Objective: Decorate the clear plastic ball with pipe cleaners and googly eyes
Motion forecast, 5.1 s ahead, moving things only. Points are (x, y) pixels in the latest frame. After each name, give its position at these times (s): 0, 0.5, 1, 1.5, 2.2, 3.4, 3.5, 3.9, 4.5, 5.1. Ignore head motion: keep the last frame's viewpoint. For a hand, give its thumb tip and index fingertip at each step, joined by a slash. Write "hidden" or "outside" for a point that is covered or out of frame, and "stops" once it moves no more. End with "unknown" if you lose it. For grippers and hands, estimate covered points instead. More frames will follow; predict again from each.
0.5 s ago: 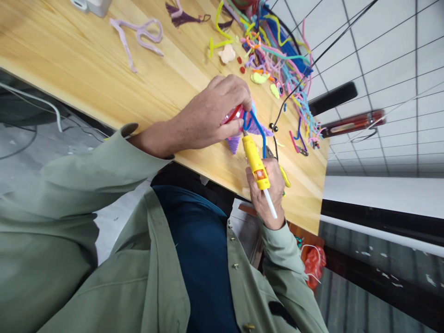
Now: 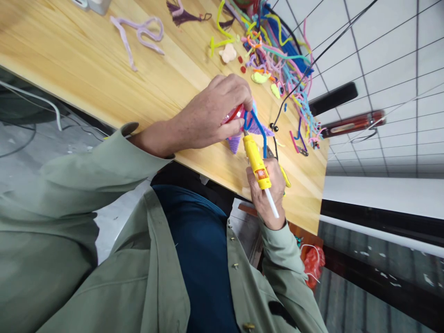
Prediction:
yellow hot glue gun: (257, 161) (257, 161) (257, 161) (257, 161) (257, 161) (316, 165) (318, 165) (349, 174) (348, 172) (347, 167)
dark blue pipe cleaner: (262, 130) (261, 129) (261, 129) (261, 129) (262, 130) (256, 133) (255, 134) (252, 135) (259, 135) (256, 129)
left hand: (239, 120)/(254, 115) (239, 121)/(255, 116) (240, 120)/(254, 115) (240, 121)/(254, 116) (240, 121)/(254, 117) (238, 130)/(239, 108) (235, 129)/(238, 110) (235, 128)/(235, 113) (239, 125)/(248, 110) (241, 122)/(246, 112)
right hand: (250, 169)/(251, 172) (251, 169)/(251, 173) (251, 168)/(252, 173) (250, 169)/(252, 174) (250, 170)/(251, 171) (309, 166)/(312, 165) (307, 167)/(311, 165) (336, 168)/(325, 171) (317, 161)/(321, 160) (246, 128)/(242, 124)

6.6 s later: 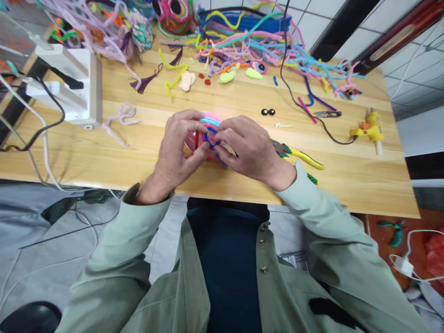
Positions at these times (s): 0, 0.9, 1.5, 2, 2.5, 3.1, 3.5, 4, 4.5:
dark blue pipe cleaner: (214, 133) (214, 132) (228, 143) (226, 141) stops
left hand: (211, 144)/(209, 131) (212, 147)/(211, 131) (212, 142)/(209, 132) (212, 146)/(206, 131) (213, 145)/(210, 132) (208, 147)/(199, 126) (206, 143)/(202, 132) stops
right hand: (217, 142)/(212, 142) (215, 143)/(213, 143) (215, 140)/(212, 140) (212, 136)/(210, 127) (212, 135)/(209, 129) (212, 136)/(206, 128) (214, 137)/(208, 134) stops

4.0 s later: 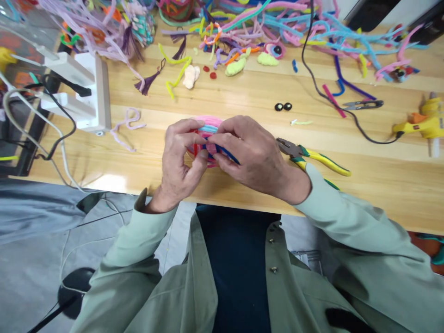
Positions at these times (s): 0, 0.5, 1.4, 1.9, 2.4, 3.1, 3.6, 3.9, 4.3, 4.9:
dark blue pipe cleaner: (227, 153) (228, 150) (228, 147) (227, 143) (227, 145) (227, 143) (228, 143) (239, 159) (227, 161) (232, 169)
left hand: (208, 152)/(208, 141) (211, 150)/(206, 140) (221, 164)/(206, 134) (215, 157)/(203, 131) (215, 156)/(203, 132) (215, 157)/(202, 133) (218, 159)/(202, 133) (219, 157)/(201, 133) (217, 151)/(203, 133) (209, 162)/(199, 149)
right hand: (215, 148)/(207, 145) (217, 145)/(208, 142) (216, 144)/(209, 139) (212, 140)/(207, 135) (213, 141)/(208, 136) (210, 142)/(208, 134) (205, 146)/(206, 134) (215, 138)/(212, 134) (211, 142)/(216, 138) (209, 147)/(211, 138)

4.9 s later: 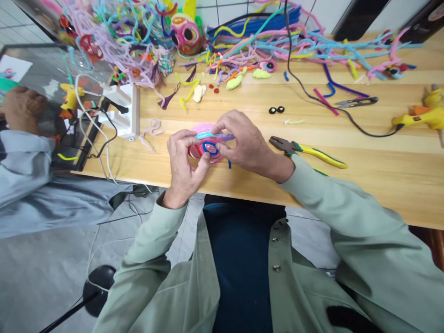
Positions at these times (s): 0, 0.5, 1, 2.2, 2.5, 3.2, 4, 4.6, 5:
plastic ball wrapped in pink pipe cleaners: (206, 144) (206, 144) (202, 143) (226, 116) (226, 115) (224, 96) (226, 101) (231, 100) (242, 82)
yellow and green pliers: (300, 151) (300, 151) (300, 151) (300, 153) (302, 148) (301, 86) (368, 95) (322, 80) (279, 79)
dark blue pipe cleaner: (228, 160) (217, 144) (224, 136) (255, 102) (256, 103) (255, 60) (252, 73) (257, 72) (273, 51)
left hand: (209, 153)/(201, 144) (212, 146)/(195, 138) (215, 147)/(193, 135) (238, 127)/(219, 98) (234, 123)/(220, 98) (232, 91)/(215, 80) (237, 98)/(219, 86) (242, 101)/(222, 88) (251, 87)/(232, 70)
right hand: (210, 143)/(211, 136) (215, 139)/(216, 121) (214, 145)/(215, 120) (297, 166)/(307, 145) (305, 159)/(307, 143) (291, 124)/(281, 123) (346, 119)/(333, 105) (321, 102)/(324, 91) (296, 100)/(267, 103)

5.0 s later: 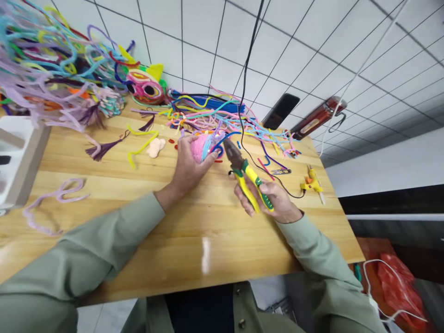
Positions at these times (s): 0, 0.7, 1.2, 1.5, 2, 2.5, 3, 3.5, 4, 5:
yellow and green pliers: (244, 172) (247, 167) (242, 166) (238, 164) (233, 164) (230, 165) (231, 164) (231, 166) (232, 167) (262, 176)
dark blue pipe cleaner: (232, 133) (233, 139) (236, 142) (239, 138) (239, 141) (238, 145) (239, 144) (238, 148) (238, 161) (238, 158)
left hand: (214, 154)/(197, 137) (214, 157)/(201, 139) (217, 158)/(202, 139) (216, 160)/(204, 138) (215, 163)/(205, 138) stops
right hand: (257, 189)/(232, 178) (247, 181)/(243, 178) (244, 180)/(240, 164) (241, 179)/(236, 160) (236, 178)/(237, 154) (236, 179)/(236, 155) (239, 177)/(234, 160) (238, 179)/(235, 163) (238, 174)/(235, 166) (274, 181)/(265, 163)

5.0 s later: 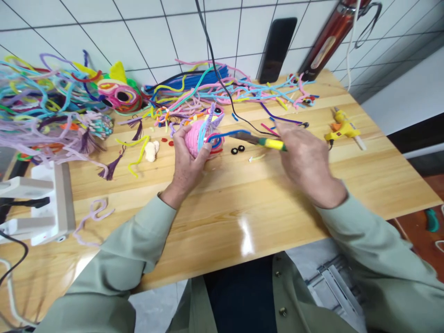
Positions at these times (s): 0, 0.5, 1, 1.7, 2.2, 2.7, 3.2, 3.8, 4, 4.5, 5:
yellow and green pliers: (264, 142) (303, 168) (294, 176) stops
dark blue pipe cleaner: (233, 132) (231, 131) (230, 137) (231, 132) (230, 164) (229, 164) (228, 171) (222, 140) (214, 123) (279, 97) (309, 113)
right hand: (284, 142)/(268, 126) (309, 166)/(308, 166) (228, 145)/(223, 128) (224, 134)/(222, 137) (219, 149)/(223, 154) (215, 151)/(224, 158) (211, 153)/(214, 150) (211, 143)/(220, 149) (204, 132)/(218, 143) (270, 96)/(279, 104) (245, 135)/(245, 123)

